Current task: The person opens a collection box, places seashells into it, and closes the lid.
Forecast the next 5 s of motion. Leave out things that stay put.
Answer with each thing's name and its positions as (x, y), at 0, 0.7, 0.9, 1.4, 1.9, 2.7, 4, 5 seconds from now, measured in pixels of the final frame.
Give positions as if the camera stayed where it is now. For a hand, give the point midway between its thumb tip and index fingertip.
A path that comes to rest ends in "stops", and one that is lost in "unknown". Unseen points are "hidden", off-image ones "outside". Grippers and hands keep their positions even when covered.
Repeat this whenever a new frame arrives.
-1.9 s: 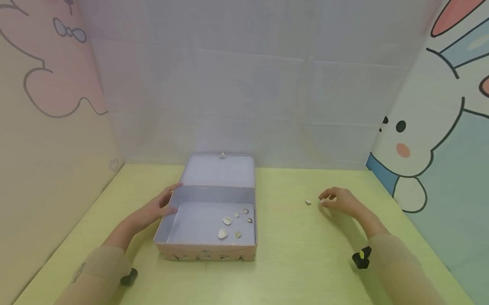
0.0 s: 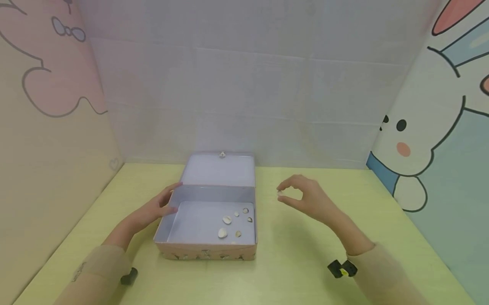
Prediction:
small white seashell: (280, 194) (252, 207) (247, 212) (241, 216) (241, 222) stops
right hand: (277, 195) (250, 209) (244, 215) (238, 217) (246, 212) (282, 200) (307, 201) (306, 201)

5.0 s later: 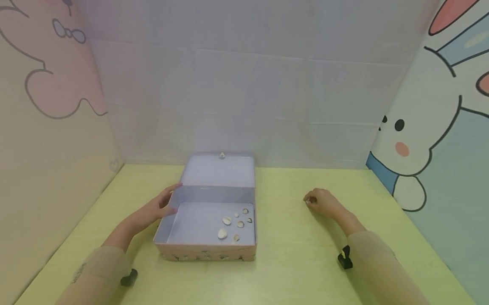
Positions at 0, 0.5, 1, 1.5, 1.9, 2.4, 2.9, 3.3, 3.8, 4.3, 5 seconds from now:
small white seashell: (307, 202) (306, 202) (301, 196) (294, 193) (285, 194) (269, 201) (250, 211) (241, 214) (242, 241) stops
right hand: (305, 202) (304, 202) (299, 197) (292, 194) (282, 196) (265, 202) (248, 213) (238, 216) (241, 210) (250, 202) (250, 202)

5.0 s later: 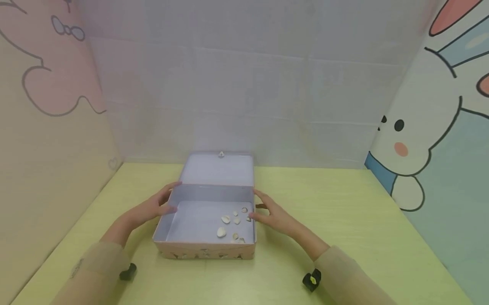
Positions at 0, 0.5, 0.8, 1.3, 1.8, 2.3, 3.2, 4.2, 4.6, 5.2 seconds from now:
left hand: (177, 195) (179, 183) (177, 176) (179, 174) (180, 173) (178, 171) (177, 167) (175, 158) (171, 148) (165, 142)
right hand: (250, 201) (250, 201) (249, 201) (251, 202) (251, 202) (251, 202) (251, 202) (252, 202) (252, 202) (260, 176)

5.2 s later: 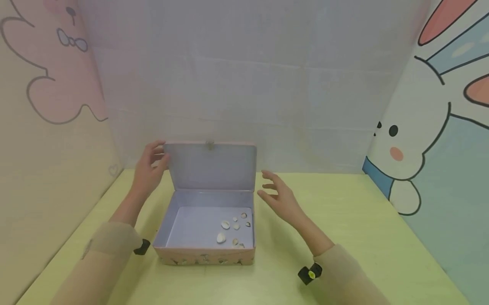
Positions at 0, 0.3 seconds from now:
right hand: (259, 182) (257, 169)

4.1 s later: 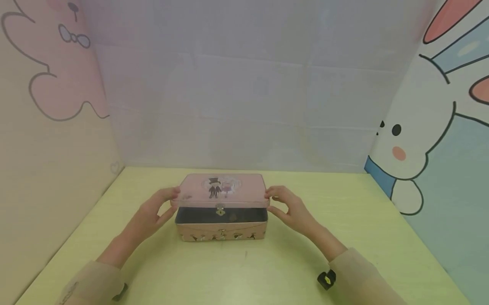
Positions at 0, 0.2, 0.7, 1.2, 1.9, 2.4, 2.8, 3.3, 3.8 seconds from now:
left hand: (176, 200) (176, 206) (179, 218) (179, 219) (181, 221) (206, 219) (221, 219) (221, 219) unknown
right hand: (265, 203) (265, 207) (264, 217) stops

